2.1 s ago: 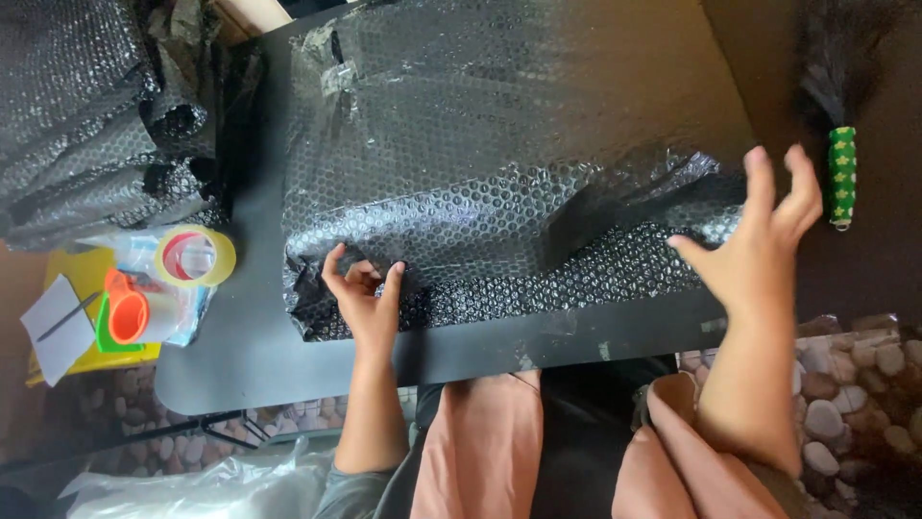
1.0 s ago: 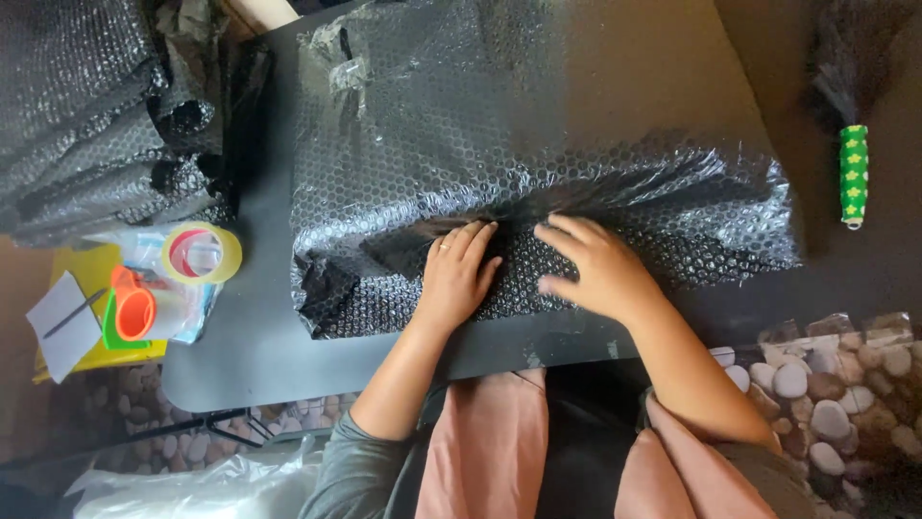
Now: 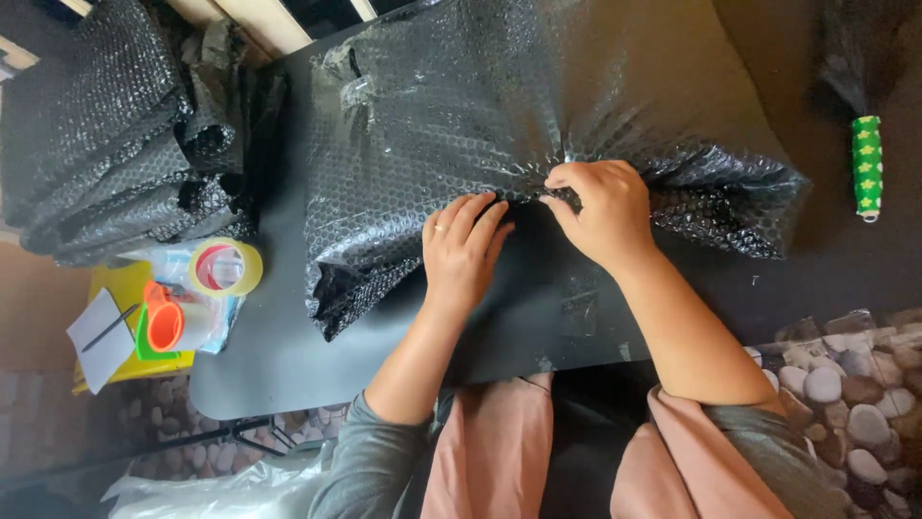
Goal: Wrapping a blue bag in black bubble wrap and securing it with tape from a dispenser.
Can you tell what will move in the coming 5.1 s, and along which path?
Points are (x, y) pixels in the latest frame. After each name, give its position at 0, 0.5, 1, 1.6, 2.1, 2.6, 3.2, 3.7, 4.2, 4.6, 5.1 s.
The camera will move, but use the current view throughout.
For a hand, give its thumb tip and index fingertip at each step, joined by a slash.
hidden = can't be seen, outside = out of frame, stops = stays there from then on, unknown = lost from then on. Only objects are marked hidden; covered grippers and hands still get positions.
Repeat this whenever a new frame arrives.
black bubble-wrapped package: (533, 115) (539, 116) (534, 123) (533, 118) (526, 122) (530, 110) (527, 116) (543, 121) (557, 123) (576, 120) (572, 117)
piece of clear tape: hidden hidden hidden outside (876, 326) (497, 174) (501, 155) (607, 161) stops
left hand: (508, 222)/(504, 207) (506, 198)/(501, 195) (523, 241)/(520, 211) (532, 244)/(511, 212) (533, 246)/(516, 213) (513, 249)/(506, 242) (521, 248)/(509, 236) (349, 282)/(328, 277) (340, 287)/(332, 265) (414, 336)/(407, 299) (452, 355)/(440, 350)
right hand: (550, 196)/(550, 179) (532, 238)/(522, 203) (578, 250)/(569, 203) outside (911, 313)/(907, 313) (519, 210)/(522, 209) (514, 208)/(499, 182) (532, 201)/(517, 176) (515, 212)/(524, 184) (498, 352)/(469, 321) (522, 326)/(503, 333)

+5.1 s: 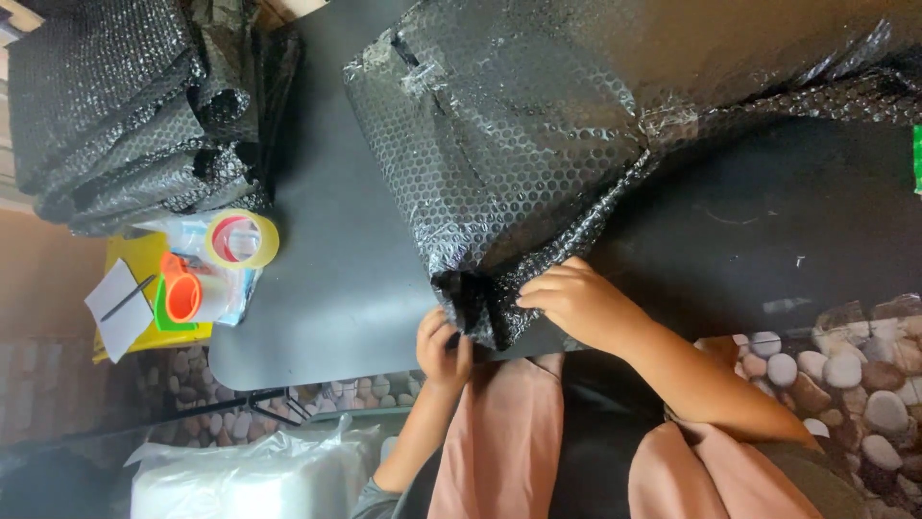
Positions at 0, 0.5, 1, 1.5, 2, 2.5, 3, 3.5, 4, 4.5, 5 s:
black bubble-wrapped package: (605, 79) (612, 74) (622, 60) (613, 72) (589, 56) (594, 74) (549, 81) (539, 96) (564, 103) (542, 91) (550, 115)
piece of clear tape: hidden hidden hidden hidden outside (782, 249) (416, 207) (405, 191) (350, 139) stops
left hand: (469, 329)/(457, 323) (489, 295)/(501, 265) (467, 289)/(425, 276) (415, 235)/(401, 233) (408, 234)/(398, 225) (410, 236)/(402, 228) (413, 234)/(402, 225) (415, 242)/(406, 228) (464, 236)/(431, 211) (366, 197)/(335, 157) (636, 278)/(653, 282)
right hand: (543, 300)/(524, 306) (519, 318)/(522, 328) (449, 253)/(461, 257) (667, 193)/(671, 182) outside (789, 278)/(778, 286) (429, 223)/(440, 220) (416, 213)/(411, 204) (484, 198)/(479, 177) (756, 295)/(724, 263) (750, 319)/(740, 311)

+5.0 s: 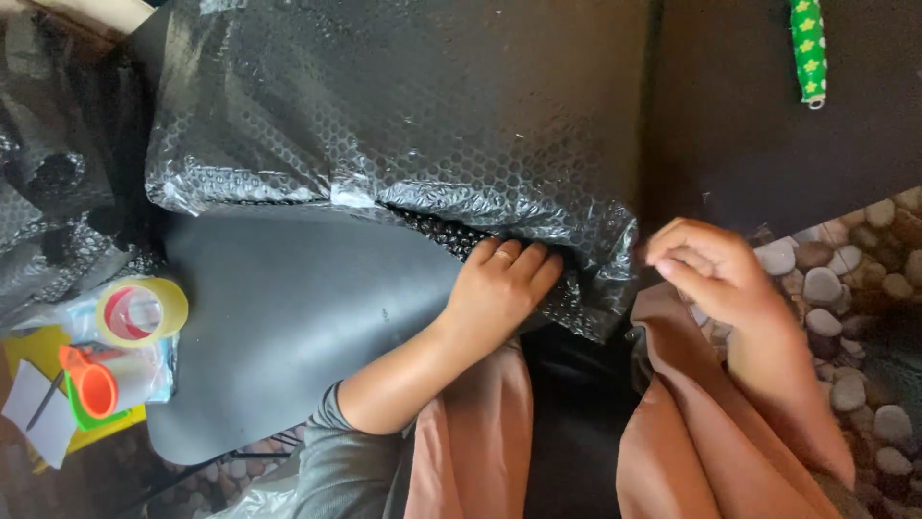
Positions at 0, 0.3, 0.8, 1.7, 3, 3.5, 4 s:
black bubble-wrapped package: (403, 108) (405, 106) (403, 103) (418, 89) (424, 72) (410, 72) (418, 66)
piece of clear tape: hidden hidden hidden hidden (776, 247) (599, 155) (605, 127)
left hand: (538, 259)/(554, 259) (558, 267)/(574, 251) (534, 270)/(547, 262) (600, 229)/(586, 228) (682, 222)/(658, 153) (684, 240)/(658, 194) (668, 235)/(660, 196)
right hand: (657, 267)/(647, 262) (634, 272)/(630, 259) (614, 260)/(583, 250) (577, 242)/(627, 228) (786, 261)/(790, 266) (605, 164)/(626, 152) (615, 155)/(606, 118)

